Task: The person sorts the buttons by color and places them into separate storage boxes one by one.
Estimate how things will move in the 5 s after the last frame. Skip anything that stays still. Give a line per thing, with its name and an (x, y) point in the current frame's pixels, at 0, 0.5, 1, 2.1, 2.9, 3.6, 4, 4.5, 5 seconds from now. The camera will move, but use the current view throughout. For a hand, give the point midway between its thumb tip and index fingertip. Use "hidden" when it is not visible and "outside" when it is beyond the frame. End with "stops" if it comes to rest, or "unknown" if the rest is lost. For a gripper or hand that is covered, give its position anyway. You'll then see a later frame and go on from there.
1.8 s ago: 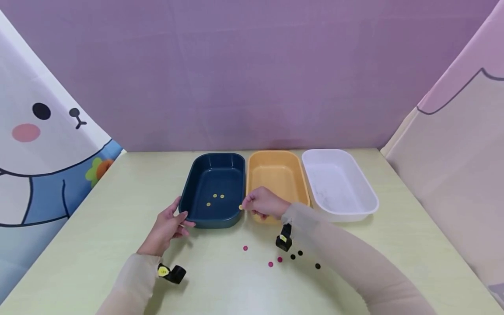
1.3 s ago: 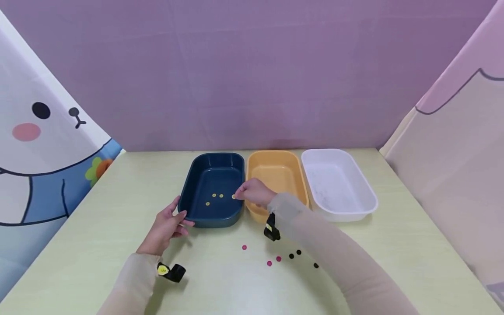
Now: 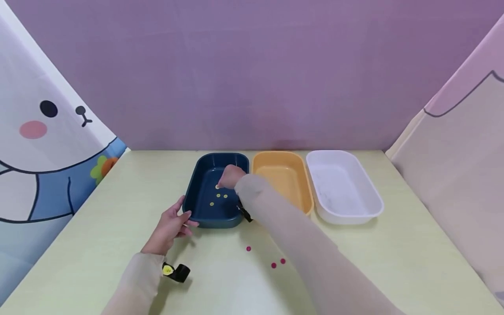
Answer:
yellow button: (217, 186) (216, 190) (222, 202) stops
left hand: (184, 204) (184, 204) (183, 204) (182, 203) (180, 206) (181, 206) (181, 206) (180, 210) (191, 214)
right hand: (218, 189) (218, 190) (219, 192) (265, 209) (307, 227) (313, 243) (313, 250) stops

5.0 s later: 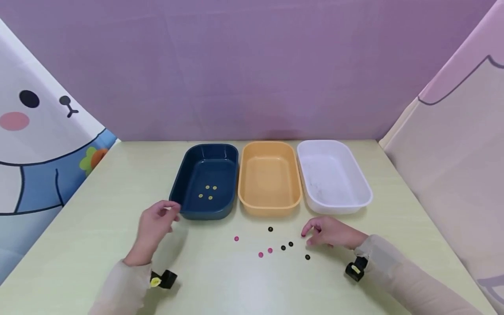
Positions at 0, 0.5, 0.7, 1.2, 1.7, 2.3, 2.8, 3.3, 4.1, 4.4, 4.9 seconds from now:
pink button: (270, 250) (270, 250) (270, 250) (270, 250) (270, 250) (270, 250) (270, 251) (272, 252) (273, 190) (263, 174) (255, 173)
left hand: (181, 207) (245, 211) (246, 209) (244, 203) stops
right hand: (303, 241) (302, 245) (303, 246) (301, 245) (301, 243) (280, 247) (267, 253) (271, 254) (271, 191) (262, 175) (257, 172)

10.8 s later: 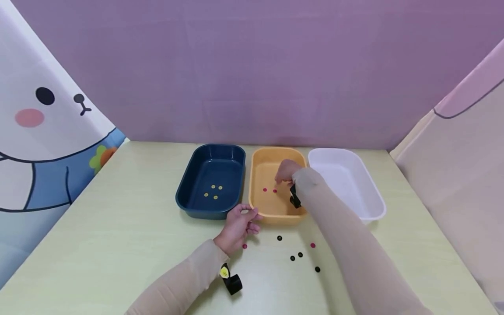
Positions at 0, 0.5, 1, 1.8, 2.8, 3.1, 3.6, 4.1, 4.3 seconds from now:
right hand: (277, 184) (281, 187) (293, 214) (311, 248) stops

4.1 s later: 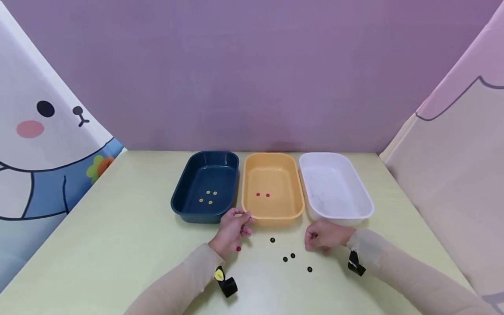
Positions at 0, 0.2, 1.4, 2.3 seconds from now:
pink button: (308, 245) (306, 244) (275, 184) (277, 188)
right hand: (305, 248) (305, 246) (275, 182) (278, 182)

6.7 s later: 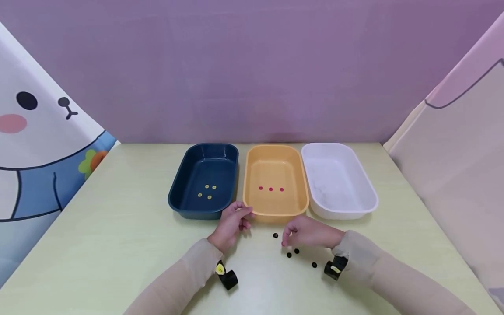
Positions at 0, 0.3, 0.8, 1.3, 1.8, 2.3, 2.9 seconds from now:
pink button: (283, 244) (286, 241) (286, 214) (282, 198) (276, 190) (267, 188) (267, 195)
right hand: (281, 247) (284, 242) (286, 216) (282, 200) (276, 191) (267, 187) (267, 195)

